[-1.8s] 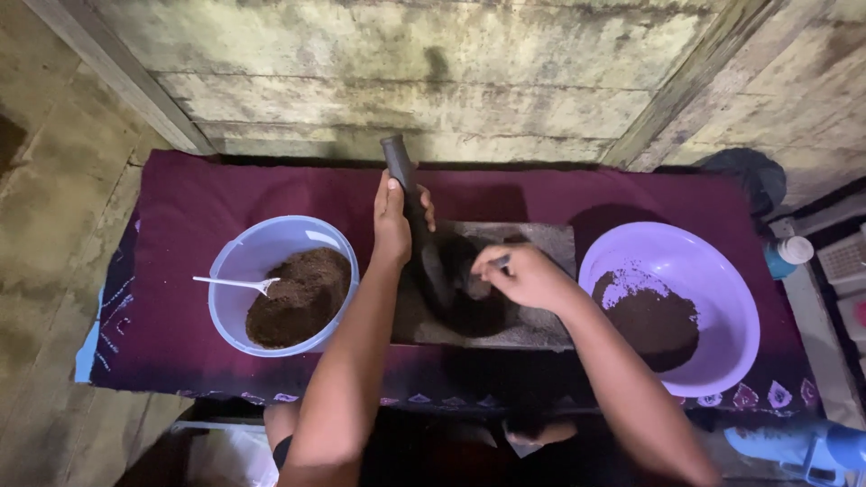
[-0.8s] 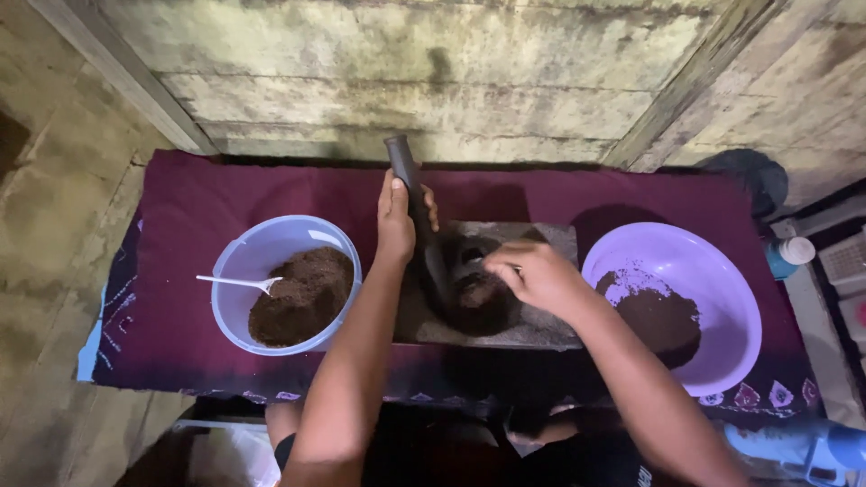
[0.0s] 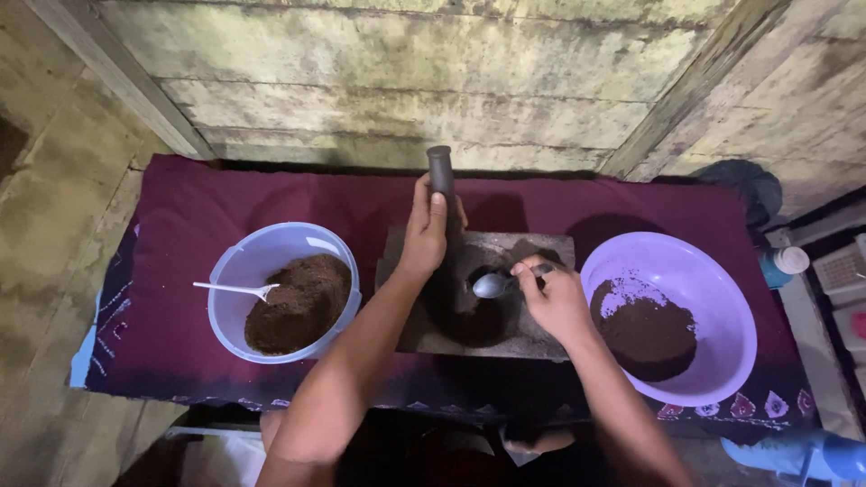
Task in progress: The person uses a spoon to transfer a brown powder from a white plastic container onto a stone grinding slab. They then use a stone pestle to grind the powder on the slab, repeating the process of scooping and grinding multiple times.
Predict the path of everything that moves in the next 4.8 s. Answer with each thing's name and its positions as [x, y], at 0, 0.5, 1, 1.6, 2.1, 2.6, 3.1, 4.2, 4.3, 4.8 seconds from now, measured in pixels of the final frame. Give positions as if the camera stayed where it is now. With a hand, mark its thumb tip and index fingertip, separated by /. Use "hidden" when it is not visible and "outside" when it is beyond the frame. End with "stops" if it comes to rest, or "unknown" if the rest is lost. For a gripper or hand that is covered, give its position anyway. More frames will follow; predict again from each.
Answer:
metal spoon: [518, 277] [515, 279] [509, 262] [269, 320] [288, 280] [292, 272] hidden [313, 277] [312, 282] [293, 257]
white plastic spoon: [237, 288] [237, 288] [237, 288] [237, 288] [237, 288] [231, 294] [232, 307] [231, 304] [227, 302] [226, 297]
left hand: [435, 192]/[449, 172] [410, 199]/[431, 202] [321, 275]/[337, 279] [194, 311]/[187, 298] [188, 307]/[155, 291] [206, 284]/[203, 290] [212, 312]/[216, 310] [207, 286]/[199, 286] [208, 289]/[189, 277] [185, 288]/[201, 255]
right hand: [519, 268]/[517, 280] [522, 265]/[518, 276] [542, 240]/[513, 253] [276, 322]/[272, 326] [291, 283]/[284, 282] [288, 295]/[301, 299] [263, 270]/[263, 275] [303, 269]/[314, 278] [299, 274]/[311, 280] [294, 226]/[293, 247]

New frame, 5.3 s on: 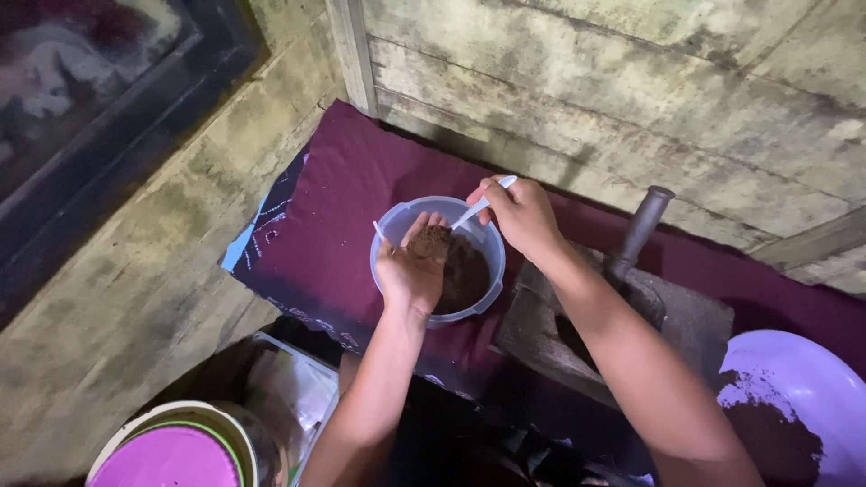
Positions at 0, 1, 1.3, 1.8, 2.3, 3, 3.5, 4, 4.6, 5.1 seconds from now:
metal spoon: [468, 214] [663, 314] [627, 256] [475, 259] [470, 263] [467, 218] [597, 251] [680, 323] [691, 310] [544, 252]
left hand: [386, 241]/[426, 216] [593, 262]/[599, 246] [523, 230]/[543, 215] [369, 221]/[382, 209] [384, 230]/[399, 224] [385, 237]/[413, 218] [483, 233]/[527, 220] [616, 296]/[620, 293] [609, 277]/[617, 280] [456, 226]/[479, 219]
right hand: [484, 186]/[471, 205] [676, 323]/[661, 314] [676, 247]/[648, 249] [483, 242]/[483, 248] [469, 249]/[469, 261] [485, 192]/[472, 208] [632, 233]/[608, 237] [686, 336]/[681, 334] [732, 310]/[711, 309] [579, 230]/[558, 239]

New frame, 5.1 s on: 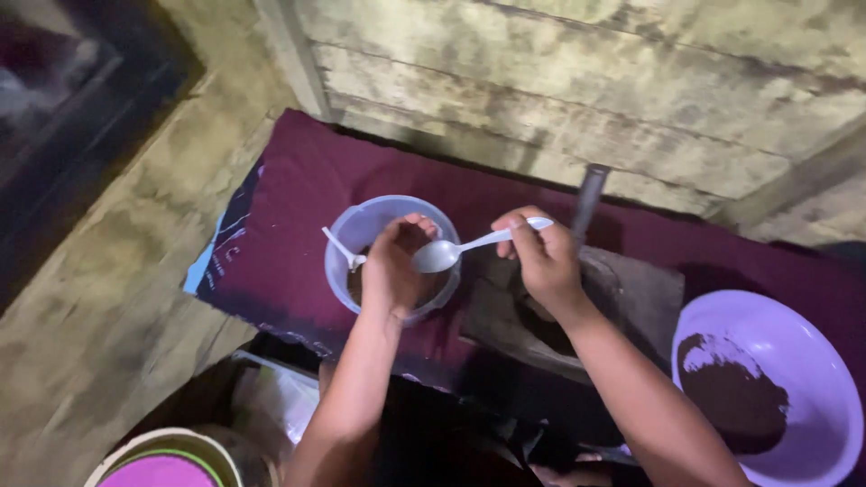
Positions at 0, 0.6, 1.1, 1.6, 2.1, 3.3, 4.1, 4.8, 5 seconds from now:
dark stone pestle: [579, 230] [579, 230] [579, 230] [579, 230] [579, 230] [575, 236] [527, 217] stops
metal spoon: [480, 242] [424, 248] [431, 257] [416, 214] [454, 214] [642, 293] [608, 284] [613, 305] [622, 332]
left hand: [401, 225]/[423, 215] [327, 226]/[338, 219] [327, 226]/[337, 218] [327, 224]/[349, 204] [376, 229]/[415, 209] [591, 222]/[583, 219] [510, 173]/[528, 173] [512, 174]/[523, 165] [511, 173]/[525, 165]
right hand: [510, 217]/[493, 228] [426, 240]/[437, 246] [426, 236]/[435, 252] [431, 184]/[420, 203] [477, 183]/[464, 200] [681, 296]/[659, 295] [609, 286]/[599, 284] [623, 299]/[619, 311] [631, 330]/[624, 335]

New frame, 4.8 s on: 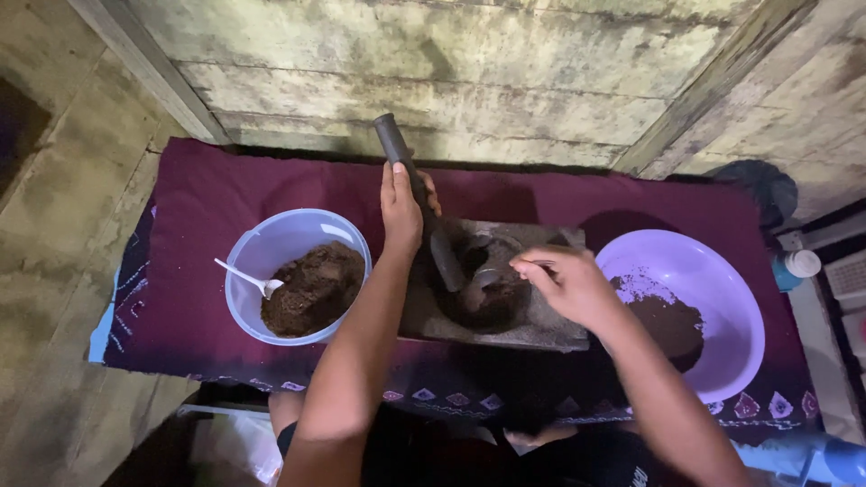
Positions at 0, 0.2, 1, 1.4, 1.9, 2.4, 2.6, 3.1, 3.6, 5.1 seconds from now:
metal spoon: [511, 272] [520, 296] [504, 264] [474, 268] [487, 286] [491, 276] [502, 272] [498, 282] [490, 281] [519, 268]
right hand: [519, 264]/[519, 276] [527, 292]/[522, 299] [511, 263]/[505, 268] [476, 260]/[477, 269] [478, 294]/[474, 303] [499, 283]/[496, 291] [506, 286]/[507, 293] [506, 292]/[500, 291] [484, 287]/[480, 290] [508, 273]/[517, 285]

